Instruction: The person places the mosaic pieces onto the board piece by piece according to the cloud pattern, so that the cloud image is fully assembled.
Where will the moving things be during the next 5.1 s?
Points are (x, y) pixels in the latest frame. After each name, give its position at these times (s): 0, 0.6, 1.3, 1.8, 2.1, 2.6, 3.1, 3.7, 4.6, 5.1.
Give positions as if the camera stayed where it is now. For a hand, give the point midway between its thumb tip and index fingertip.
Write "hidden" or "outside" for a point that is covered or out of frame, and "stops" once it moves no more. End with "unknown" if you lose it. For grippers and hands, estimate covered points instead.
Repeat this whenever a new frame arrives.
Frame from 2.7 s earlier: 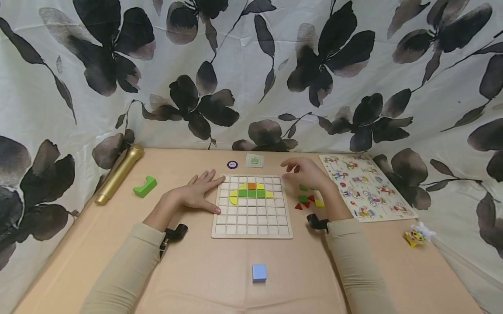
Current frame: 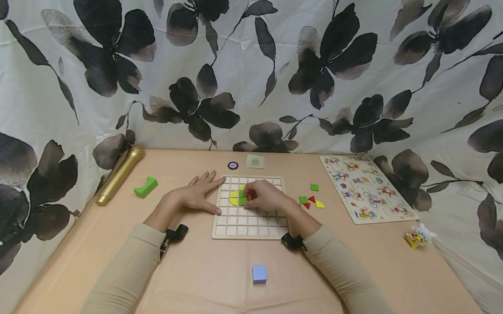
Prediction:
green square tile: (314, 188) (314, 188) (314, 188) (313, 187) (314, 186) (305, 184) (281, 181) (256, 196) (252, 202) (252, 202)
right hand: (242, 204) (250, 191) (307, 177) (311, 188) (312, 188) (304, 178) (281, 181) (256, 196) (252, 204) (274, 182)

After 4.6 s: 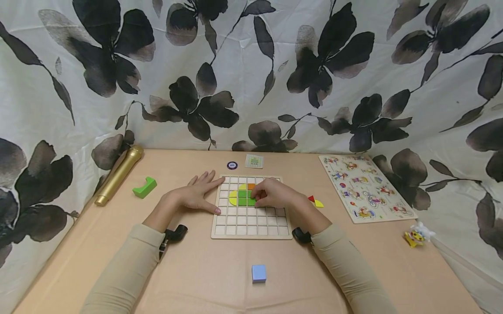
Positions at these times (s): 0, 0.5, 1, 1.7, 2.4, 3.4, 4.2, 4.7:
green square tile: (302, 199) (302, 199) (302, 199) (301, 198) (284, 185) (261, 202) stops
right hand: (251, 204) (273, 182) (299, 184) (298, 200) (283, 186) (260, 204) (301, 183) (315, 202)

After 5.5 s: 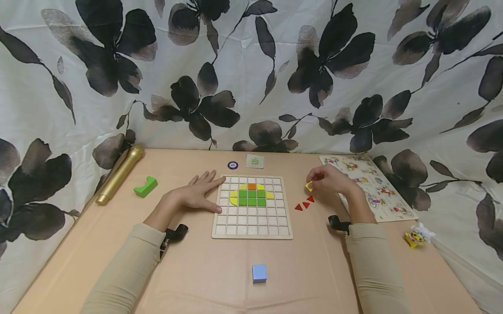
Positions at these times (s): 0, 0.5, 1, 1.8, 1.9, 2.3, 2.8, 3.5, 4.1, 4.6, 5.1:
yellow quarter-circle tile: (309, 187) (285, 190) (271, 200) stops
red triangle tile: (310, 199) (310, 199) (310, 199) (310, 199) (310, 199) (310, 199) (310, 198) (298, 190) (256, 198) (246, 210) (242, 211)
right hand: (308, 186) (284, 191) (269, 201) (270, 200) (273, 196) (298, 186) (312, 199) (299, 191) (257, 199) (245, 211) (241, 213)

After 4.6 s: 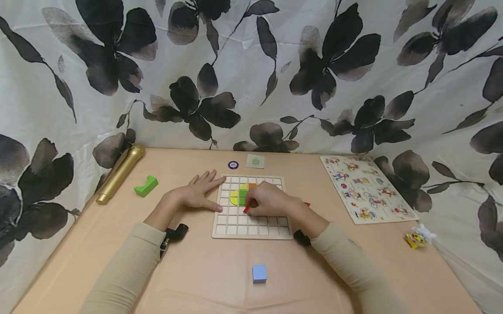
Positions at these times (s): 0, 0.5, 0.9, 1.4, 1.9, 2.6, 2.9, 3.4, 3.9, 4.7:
red triangle tile: (307, 204) (307, 204) (307, 204) (307, 204) (307, 204) (301, 198) (300, 198) (278, 193) (254, 209) (253, 213)
right hand: (246, 212) (241, 214) (245, 206) (277, 185) (302, 201) (300, 201) (299, 200) (277, 195) (253, 212) (253, 209)

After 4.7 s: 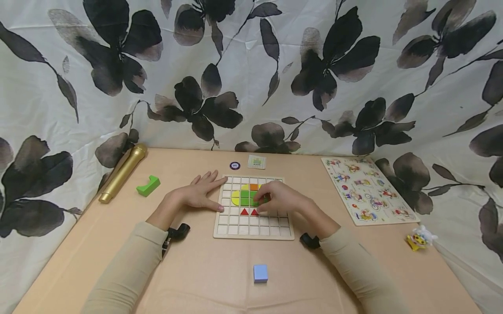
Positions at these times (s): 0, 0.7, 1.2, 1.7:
right hand: (254, 208) (287, 192) (300, 211) (299, 208)

